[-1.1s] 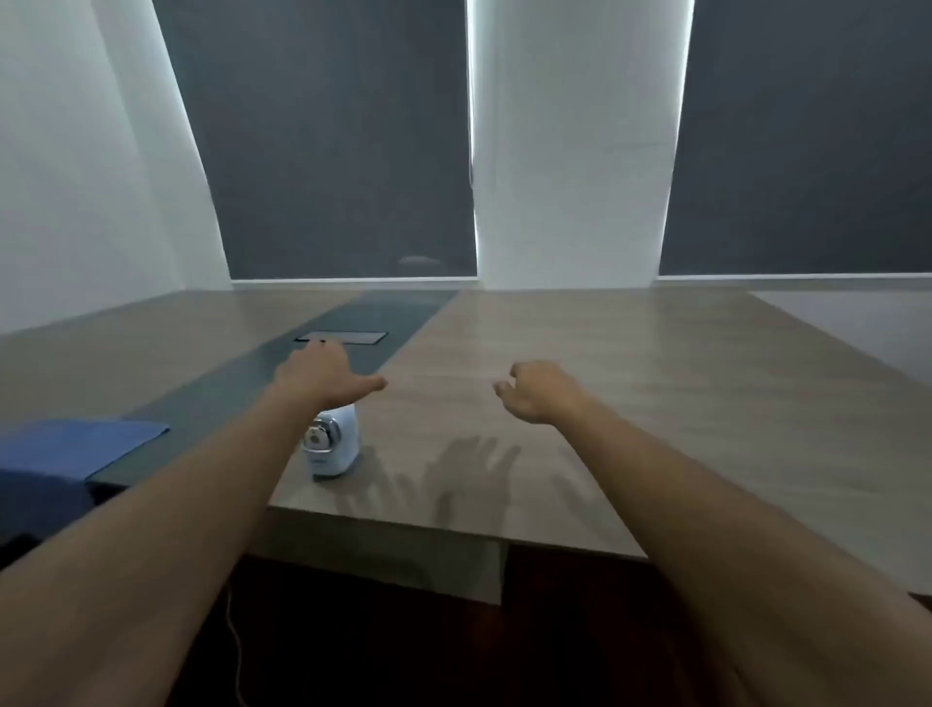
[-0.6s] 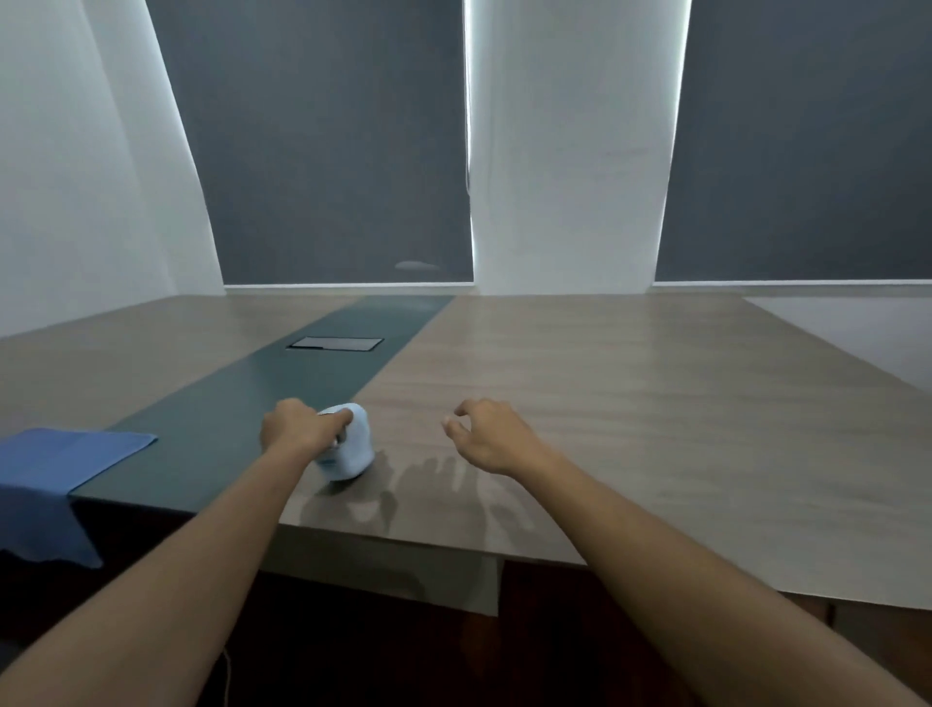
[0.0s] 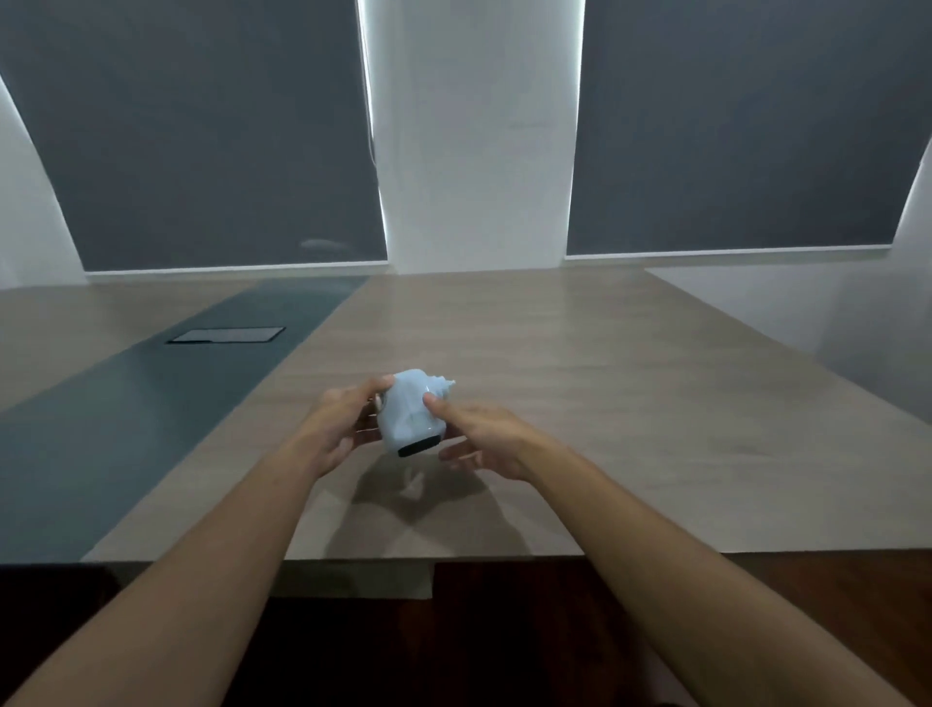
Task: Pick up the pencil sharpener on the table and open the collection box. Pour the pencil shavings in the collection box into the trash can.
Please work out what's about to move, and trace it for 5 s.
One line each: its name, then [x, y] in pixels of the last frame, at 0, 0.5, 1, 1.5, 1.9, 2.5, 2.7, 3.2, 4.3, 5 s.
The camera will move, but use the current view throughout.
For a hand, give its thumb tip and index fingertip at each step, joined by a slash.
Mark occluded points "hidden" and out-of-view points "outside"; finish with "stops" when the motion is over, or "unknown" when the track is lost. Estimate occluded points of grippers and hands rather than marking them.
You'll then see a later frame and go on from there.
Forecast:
light blue pencil sharpener: [412, 411] [455, 398] [453, 397] [455, 405] stops
translucent blue shavings collection box: hidden hidden [498, 404] [526, 407] [572, 404] outside outside outside outside outside
left hand: [393, 384]/[397, 394] [434, 374]/[441, 378] [437, 376]/[431, 365] [453, 396]/[434, 373] [487, 361]/[450, 338] outside outside outside outside outside
right hand: [425, 395]/[423, 425] [470, 391]/[464, 408] [512, 391]/[500, 394] [536, 407]/[542, 395] [588, 404]/[593, 396] outside outside outside outside outside

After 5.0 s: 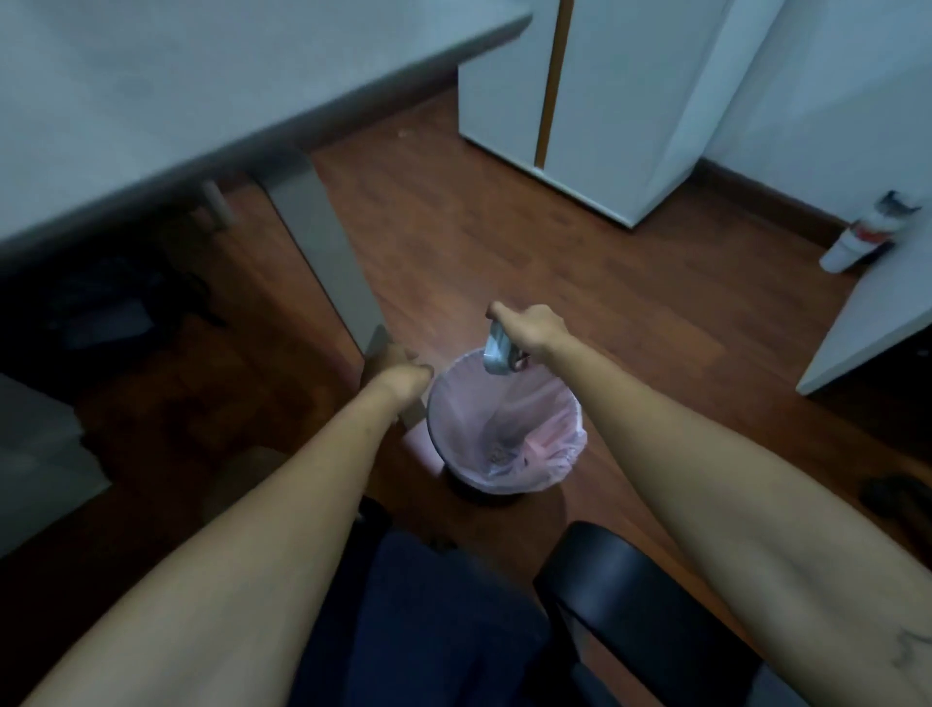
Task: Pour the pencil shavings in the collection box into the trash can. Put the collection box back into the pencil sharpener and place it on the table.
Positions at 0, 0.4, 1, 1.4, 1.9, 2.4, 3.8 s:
translucent blue shavings collection box: [502, 347] [413, 209] outside outside outside hidden hidden
left hand: [429, 366]/[420, 361] [328, 291]/[319, 277] outside outside outside outside unknown
right hand: [487, 309]/[499, 343] [393, 124]/[395, 188] outside outside outside outside outside

